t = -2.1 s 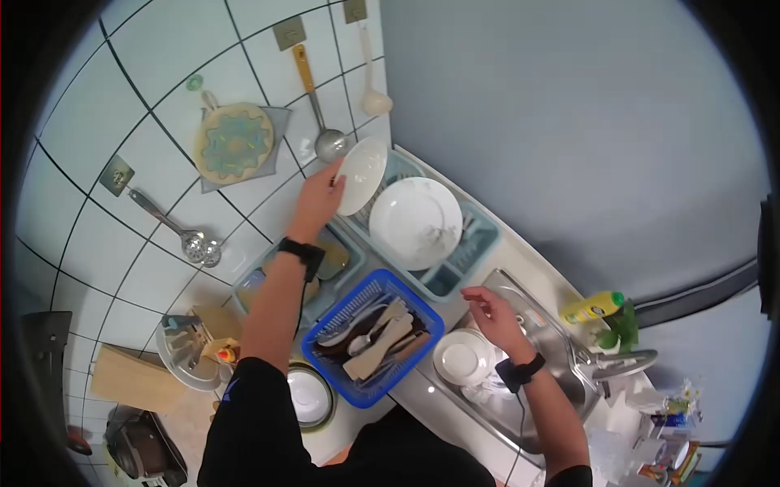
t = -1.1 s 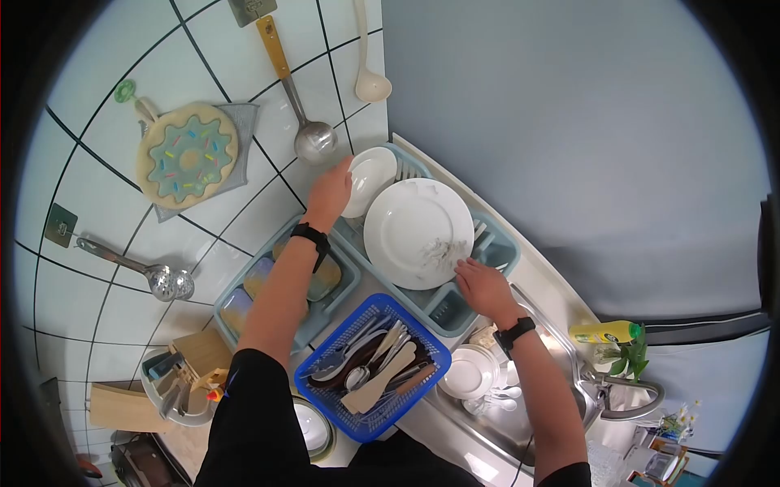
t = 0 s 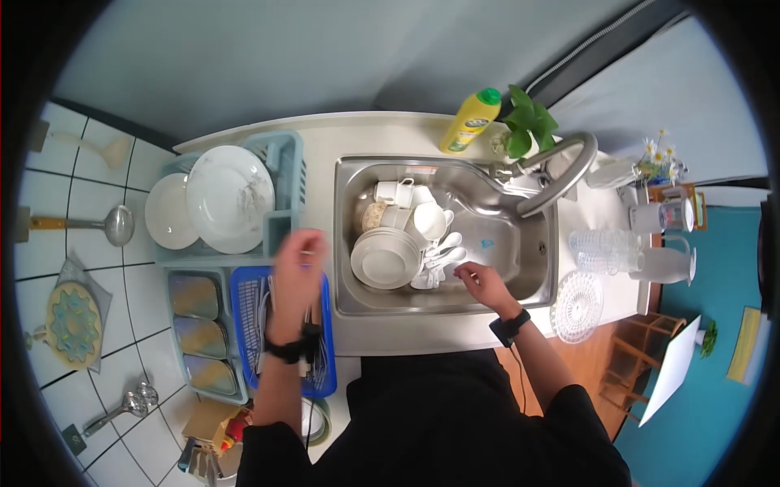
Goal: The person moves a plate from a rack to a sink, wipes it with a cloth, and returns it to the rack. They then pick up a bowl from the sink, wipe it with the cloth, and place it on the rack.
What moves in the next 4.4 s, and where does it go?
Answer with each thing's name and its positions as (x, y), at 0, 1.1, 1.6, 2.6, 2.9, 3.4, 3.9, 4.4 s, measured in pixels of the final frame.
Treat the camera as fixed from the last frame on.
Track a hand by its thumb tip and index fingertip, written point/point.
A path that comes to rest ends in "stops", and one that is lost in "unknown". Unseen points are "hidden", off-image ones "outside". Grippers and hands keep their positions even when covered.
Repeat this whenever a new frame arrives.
small white plate: (383, 261) (392, 268) (456, 285) (510, 256) (509, 253) (508, 254) (502, 278) (472, 273)
folded gray dishcloth: hidden (573, 178) (573, 178) (562, 165) (567, 167) (583, 189) (517, 276) (519, 283)
left hand: (320, 243)/(319, 235) (380, 270)/(362, 257) (422, 278)/(420, 290) (492, 245)/(492, 245) (493, 242)/(493, 244) (489, 248)/(487, 248) (472, 266)/(481, 267) (446, 278)/(448, 261)
right hand: (460, 274)/(456, 272) (417, 271)/(422, 268) (481, 302)/(480, 293) (543, 174)/(555, 160) (556, 170)/(560, 162) (583, 185)/(585, 184) (514, 297)/(506, 270) (514, 308)/(513, 275)

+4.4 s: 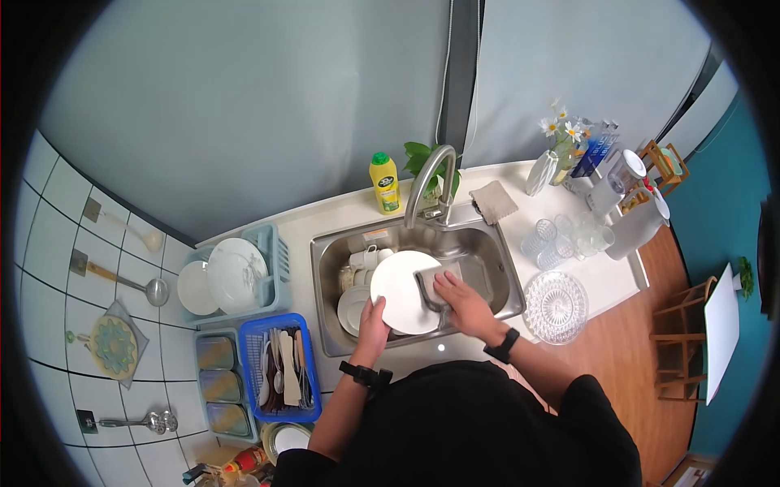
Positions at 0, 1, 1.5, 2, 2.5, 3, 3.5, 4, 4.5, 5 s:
small white plate: (408, 292) (401, 296) (410, 299) (413, 288) (407, 288) (406, 292) (421, 292) (398, 276) (404, 282) (425, 291)
folded gray dishcloth: (439, 284) (420, 307) (413, 278) (394, 284) (420, 279) (418, 260) (392, 266) (419, 286) (428, 264) (404, 286)
left hand: (381, 297)/(386, 288) (386, 309)/(378, 295) (386, 297)/(389, 288) (374, 284)/(388, 280) (393, 299)/(391, 283) (389, 300)/(389, 288) (382, 284)/(394, 281) (389, 293)/(388, 277) (371, 284)/(387, 279) (385, 288)/(401, 282)
right hand: (456, 313)/(438, 282) (429, 332)/(418, 304) (420, 303)/(409, 275) (407, 310)/(389, 279) (429, 307)/(417, 276) (419, 288)/(411, 256) (407, 296)/(388, 263) (428, 316)/(414, 285) (433, 292)/(423, 260) (408, 315)/(398, 287)

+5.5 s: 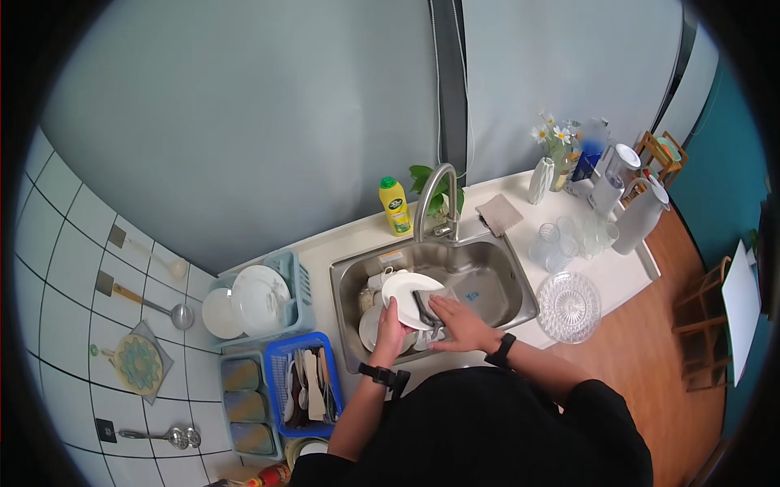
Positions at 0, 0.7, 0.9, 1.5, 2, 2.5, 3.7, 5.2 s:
small white plate: (412, 300) (421, 311) (422, 310) (423, 320) (420, 306) (415, 306) (418, 305) (409, 290)
folded gray dishcloth: (434, 306) (467, 301) (467, 300) (427, 281) (423, 270) (421, 266) (437, 264) (440, 299)
left hand: (392, 297)/(403, 293) (393, 311)/(398, 311) (399, 309)/(401, 306) (413, 316)/(410, 308) (422, 319)/(413, 299) (406, 312)/(400, 300) (394, 313)/(396, 301) (404, 299)/(397, 282)
right hand: (433, 340)/(433, 302) (445, 310)/(441, 308) (454, 295)/(449, 303) (432, 307)/(419, 285) (429, 287)/(421, 270) (432, 283)/(423, 268) (444, 282)/(438, 268) (444, 316)/(442, 300)

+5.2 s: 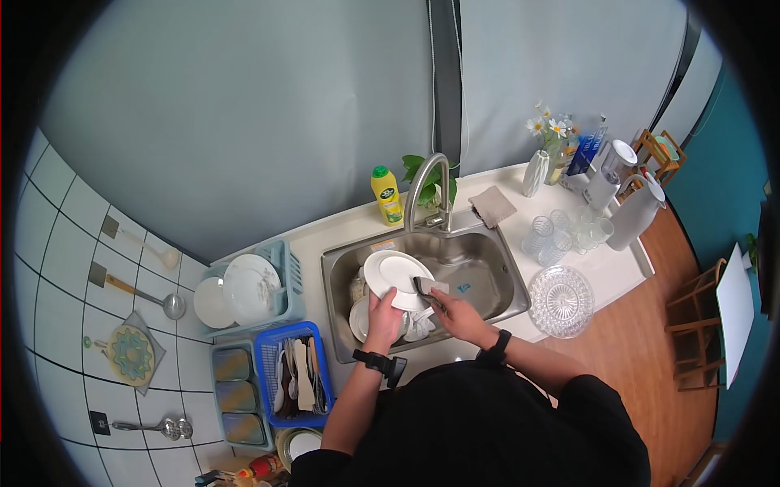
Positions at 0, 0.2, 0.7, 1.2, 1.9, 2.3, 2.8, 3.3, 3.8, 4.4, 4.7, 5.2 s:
small white plate: (399, 280) (402, 280) (417, 292) (412, 297) (409, 300) (421, 303) (403, 311) (350, 323) (200, 311) (199, 296) (203, 297) (215, 301)
folded gray dishcloth: (430, 290) (421, 301) (412, 282) (427, 285) (484, 276) (486, 195) (492, 202) stops
left hand: (394, 289)/(387, 272) (389, 284)/(388, 272) (386, 285)/(403, 279) (382, 288)/(399, 283) (396, 294)/(395, 288) (419, 304)/(415, 296) (385, 315)/(381, 304) (305, 321)/(334, 315) (186, 317)/(185, 313) (187, 297)/(185, 292) (191, 300)/(189, 299) (199, 302)/(195, 301)
right hand: (434, 307)/(432, 291) (426, 312)/(425, 311) (418, 302)/(410, 285) (429, 302)/(425, 287) (473, 271)/(470, 284) (490, 207)/(484, 189) (430, 286)/(425, 287) (372, 339)/(363, 335) (269, 307)/(263, 304) (256, 261)/(256, 256) (247, 266)/(244, 255) (247, 265)/(244, 253)

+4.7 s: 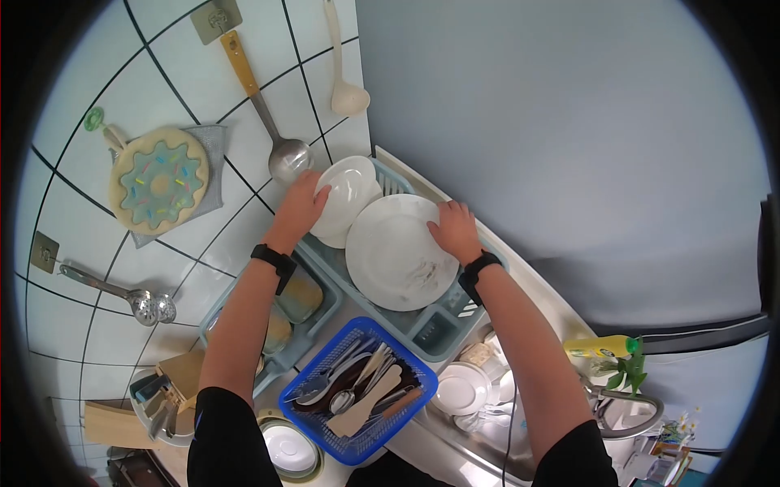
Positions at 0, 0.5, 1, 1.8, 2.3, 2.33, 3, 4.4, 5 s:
shallow white dish: (458, 390) (458, 390) (458, 390) (458, 390) (458, 390) (458, 390) (458, 390) (482, 427) (544, 447)
left hand: (326, 189)/(323, 180) (330, 193)/(325, 181) (332, 193)/(332, 176) (325, 198)/(325, 179) (320, 204)/(316, 183) (321, 203)/(316, 182) (346, 233)/(335, 213) (470, 414)/(458, 392) (545, 434)/(542, 427)
right hand: (432, 225)/(442, 211) (432, 222)/(441, 205) (431, 223)/(440, 207) (431, 224)/(441, 206) (431, 225)/(441, 208) (431, 225)/(441, 208) (531, 332)/(526, 328) (500, 446)/(502, 441) (547, 470)/(550, 460)

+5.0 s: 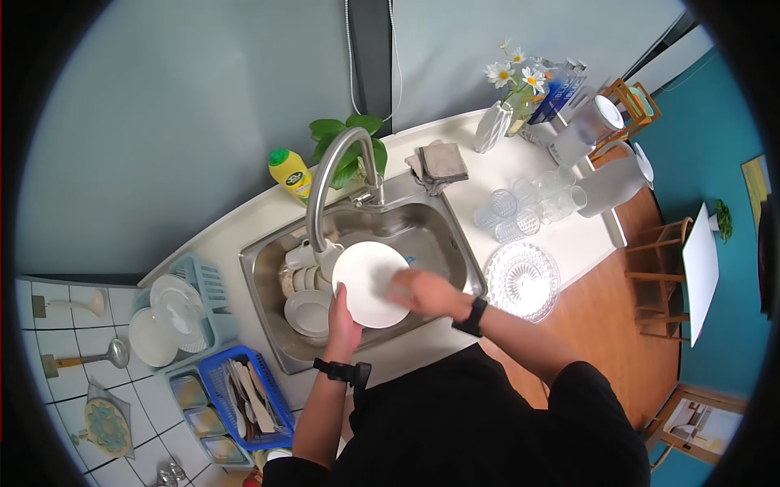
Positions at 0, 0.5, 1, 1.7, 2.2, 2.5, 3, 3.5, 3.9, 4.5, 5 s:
shallow white dish: (372, 285) (402, 275) (400, 271) (399, 301) (354, 314) (334, 310) (322, 317) (340, 314) (371, 312) (358, 302) (375, 308)
folded gray dishcloth: (442, 162) (441, 160) (441, 158) (372, 284) (373, 298) (368, 330) (358, 326) (395, 280) (347, 297) (384, 305) (361, 281)
left hand: (341, 284)/(352, 274) (369, 271)/(377, 270) (370, 266)/(378, 267) (347, 291)/(369, 283) (312, 316)/(334, 300) (307, 326)/(307, 303) (311, 333)/(299, 305) (295, 308)/(320, 294) (320, 306)/(338, 294) (335, 315)/(329, 290) (331, 304)/(342, 289)
right hand: (393, 299)/(394, 286) (425, 181)/(435, 155) (436, 166)/(440, 153) (386, 322)/(366, 286) (376, 338)/(365, 292) (382, 374)/(362, 327) (371, 354)/(350, 332) (404, 305)/(389, 284) (368, 324)/(331, 301) (401, 335)/(376, 305) (378, 313)/(349, 283)

